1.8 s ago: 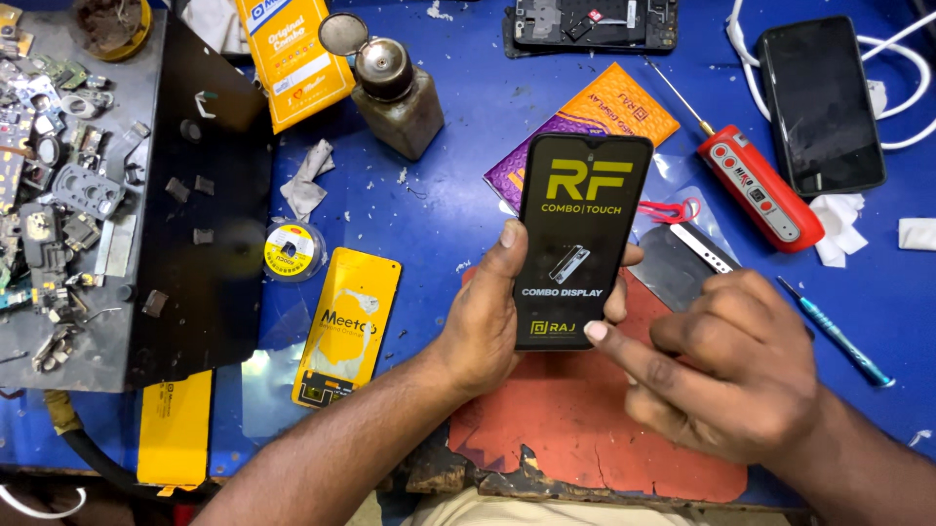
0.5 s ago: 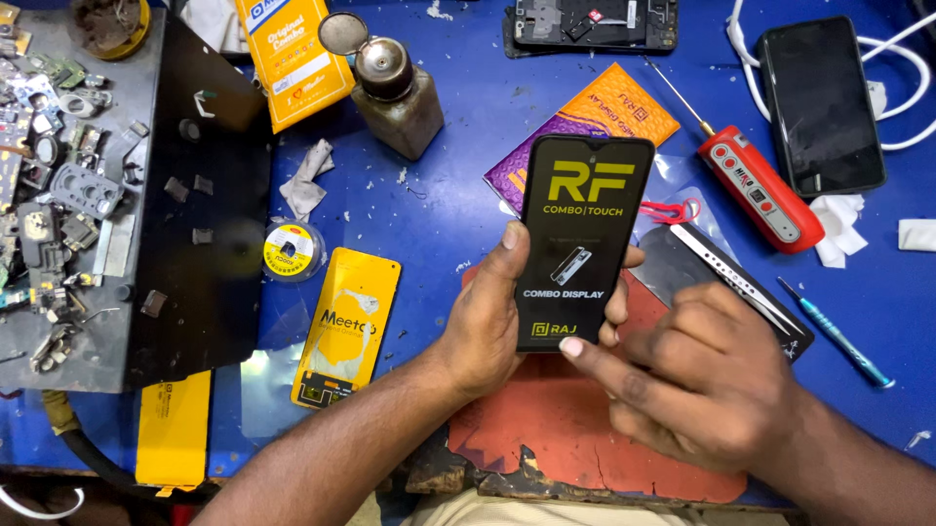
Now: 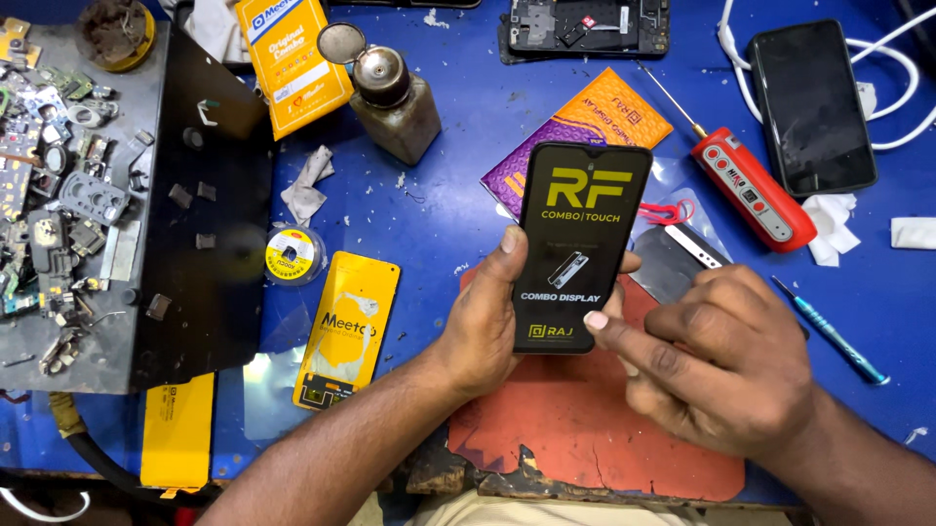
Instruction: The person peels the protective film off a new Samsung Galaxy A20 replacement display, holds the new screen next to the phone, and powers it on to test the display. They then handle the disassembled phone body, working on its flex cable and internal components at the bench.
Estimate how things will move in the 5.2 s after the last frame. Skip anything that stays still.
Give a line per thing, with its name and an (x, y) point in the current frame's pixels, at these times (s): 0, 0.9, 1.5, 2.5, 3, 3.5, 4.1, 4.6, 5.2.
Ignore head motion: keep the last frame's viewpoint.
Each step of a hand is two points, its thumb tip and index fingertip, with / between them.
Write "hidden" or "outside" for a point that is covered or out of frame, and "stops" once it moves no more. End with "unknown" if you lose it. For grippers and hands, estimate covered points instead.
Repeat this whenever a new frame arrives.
phone with RF-branded display film: (578, 247) (593, 259) (583, 251) (575, 247) (585, 252) (556, 231) (557, 235) (603, 271) (571, 242)
left hand: (507, 221)/(623, 253) (523, 249)/(594, 253) (511, 235)/(591, 243) (502, 236)/(577, 243) (511, 239)/(594, 261) (479, 208)/(606, 241) (480, 212)/(610, 240) (544, 257)/(613, 305) (498, 222)/(606, 243)
right hand: (635, 354)/(603, 320) (580, 351)/(567, 288) (608, 331)/(589, 301) (612, 330)/(588, 311) (588, 371)/(553, 342) (621, 367)/(588, 334) (608, 369)/(575, 343) (636, 304)/(677, 212) (620, 320)/(616, 271)

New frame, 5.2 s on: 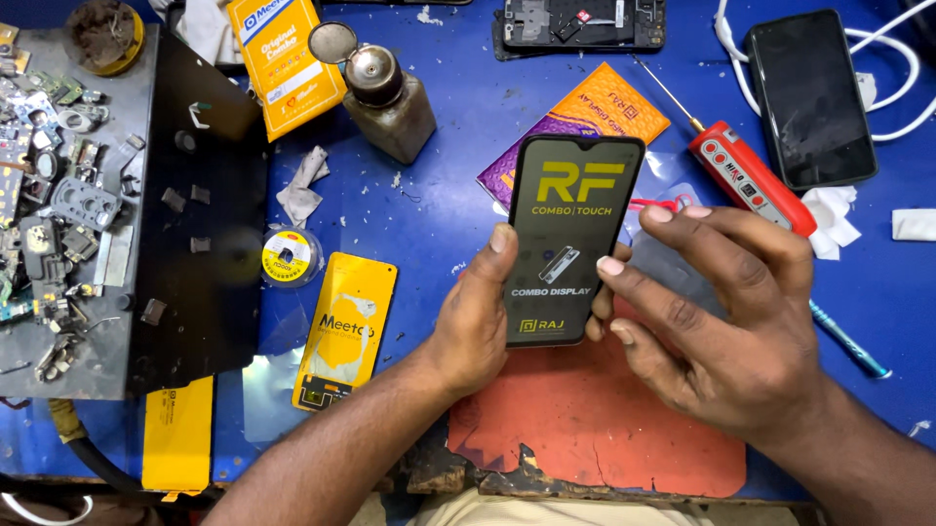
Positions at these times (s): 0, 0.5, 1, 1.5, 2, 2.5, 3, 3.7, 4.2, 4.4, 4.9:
phone with RF-branded display film: (567, 240) (547, 226) (507, 200) (532, 215) (572, 243) (574, 243) (568, 236) (556, 229) (571, 239) (572, 242) (579, 248)
left hand: (494, 221)/(603, 240) (471, 217)/(583, 221) (432, 191)/(562, 202) (456, 206)/(565, 197) (503, 227)/(600, 238) (503, 225)/(603, 230) (494, 219)/(595, 237) (481, 216)/(587, 219) (500, 222)/(597, 223) (503, 224)/(602, 221) (514, 241)/(591, 244)
right hand: (618, 317)/(613, 269) (557, 377)/(526, 342) (602, 339)/(579, 299) (610, 348)/(574, 325) (613, 315)/(626, 239) (611, 329)/(610, 253) (620, 318)/(614, 251) (604, 367)/(564, 339) (619, 313)/(603, 278) (618, 316)/(604, 274) (594, 326)/(578, 269)

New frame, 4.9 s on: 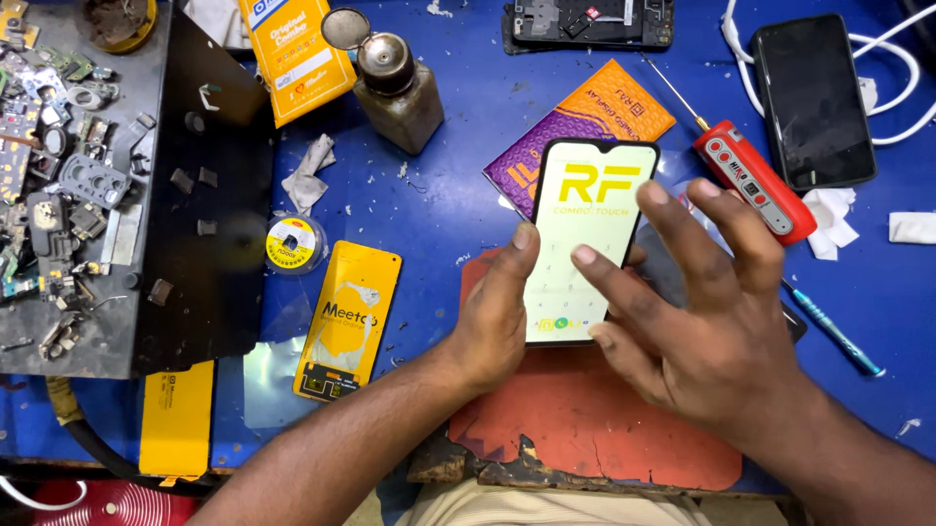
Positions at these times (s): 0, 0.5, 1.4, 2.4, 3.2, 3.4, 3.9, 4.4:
phone with RF-branded display film: (584, 241) (576, 233) (562, 228) (542, 207) (547, 210) (555, 218) (588, 256) (564, 227)
left hand: (520, 232)/(594, 237) (508, 220)/(597, 219) (495, 218)/(576, 220) (466, 187)/(593, 209) (474, 189)/(592, 208) (483, 201)/(589, 206) (527, 248)/(600, 268) (488, 212)/(594, 209)
right hand: (597, 317)/(584, 260) (601, 313)/(585, 273) (610, 322)/(589, 292) (630, 350)/(587, 314) (646, 334)/(603, 306) (667, 310)/(628, 275) (603, 324)/(620, 244) (605, 325)/(606, 274)

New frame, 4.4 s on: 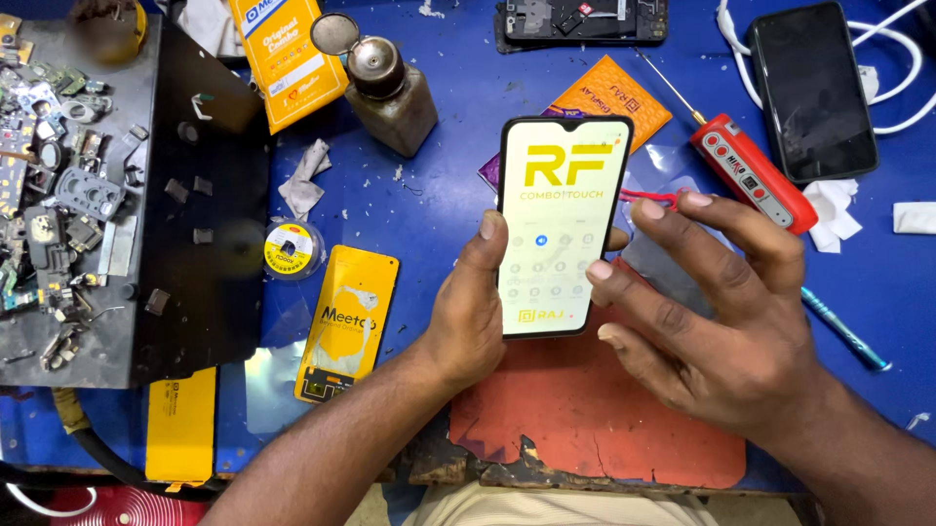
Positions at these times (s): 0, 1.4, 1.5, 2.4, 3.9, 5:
phone with RF-branded display film: (559, 226) (456, 196) (454, 196) (443, 186) (486, 196) (486, 188)
left hand: (480, 214)/(589, 207) (375, 234)/(515, 172) (374, 231)/(515, 180) (362, 222)/(498, 162) (409, 205)/(543, 184) (408, 195)/(548, 179)
right hand: (603, 325)/(602, 274) (562, 340)/(549, 275) (546, 354)/(528, 286) (546, 324)/(534, 259) (605, 314)/(576, 287) (580, 318)/(569, 265)

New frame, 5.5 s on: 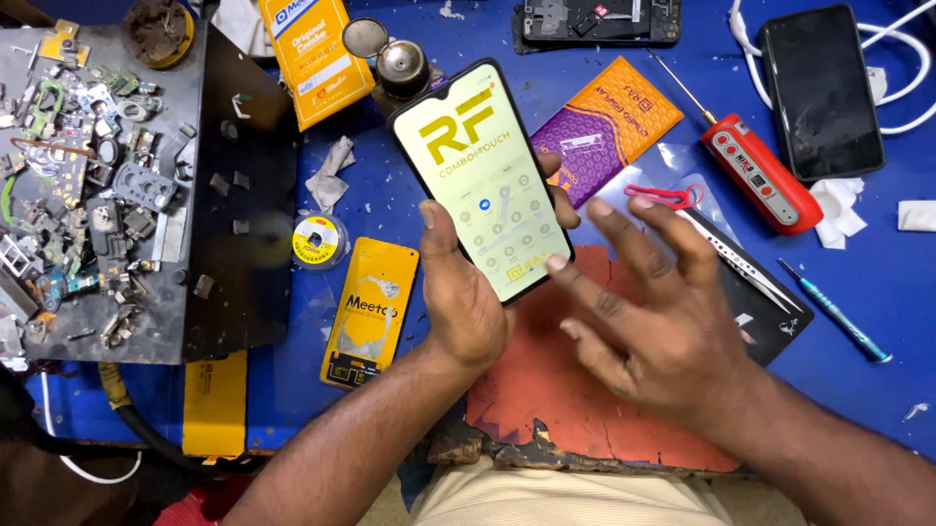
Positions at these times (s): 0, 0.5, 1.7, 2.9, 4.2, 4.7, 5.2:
phone with RF-branded display film: (487, 183) (477, 182) (551, 229) (590, 251) (522, 200) (511, 189) (515, 190)
left hand: (410, 198)/(542, 169) (401, 207)/(534, 170) (496, 250)/(561, 230) (533, 269)/(593, 248) (450, 218)/(576, 189) (435, 192)/(572, 186) (441, 198)/(575, 177)
right hand: (575, 322)/(557, 265) (568, 323)/(549, 261) (607, 278)/(599, 216) (605, 283)/(566, 238) (610, 303)/(571, 274) (609, 316)/(577, 298) (601, 321)/(579, 293)

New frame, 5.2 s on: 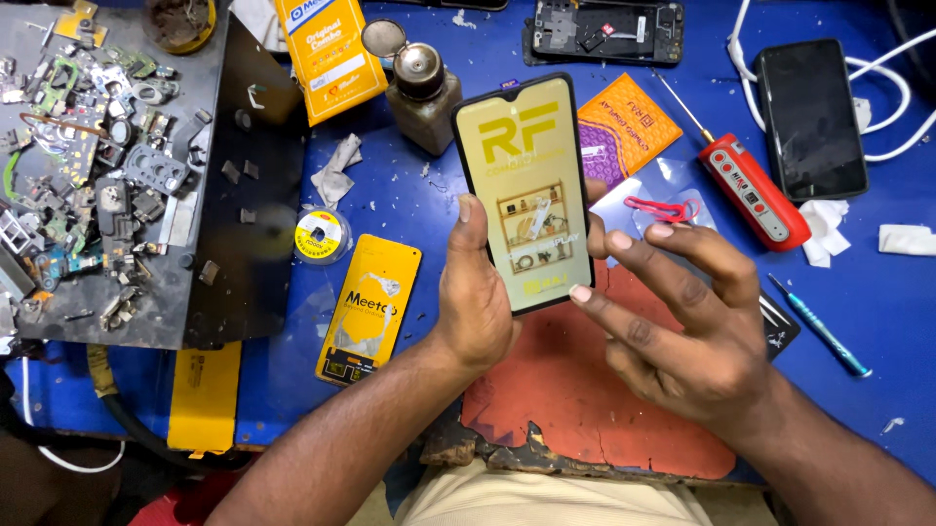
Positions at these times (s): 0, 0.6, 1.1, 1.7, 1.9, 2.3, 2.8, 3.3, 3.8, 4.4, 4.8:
phone with RF-branded display film: (525, 193) (613, 272) (577, 227) (551, 207) (554, 207) (555, 208) (559, 209) (551, 205) (570, 225) (580, 297) (582, 277)
left hand: (454, 196)/(582, 184) (555, 259)/(614, 273) (509, 207)/(619, 229) (482, 198)/(590, 207) (485, 200)/(576, 213) (486, 194)/(598, 203) (488, 199)/(585, 196) (485, 198)/(564, 190) (500, 194)/(617, 224) (525, 239)/(624, 296) (519, 230)/(619, 273)
right hand: (601, 325)/(582, 296) (640, 280)/(667, 205) (664, 282)/(665, 242) (563, 342)/(572, 279) (565, 341)/(559, 280) (578, 330)/(578, 286) (599, 308)/(614, 259) (574, 335)/(551, 284) (682, 275)/(688, 231) (658, 308)/(649, 308) (650, 287)/(640, 284)

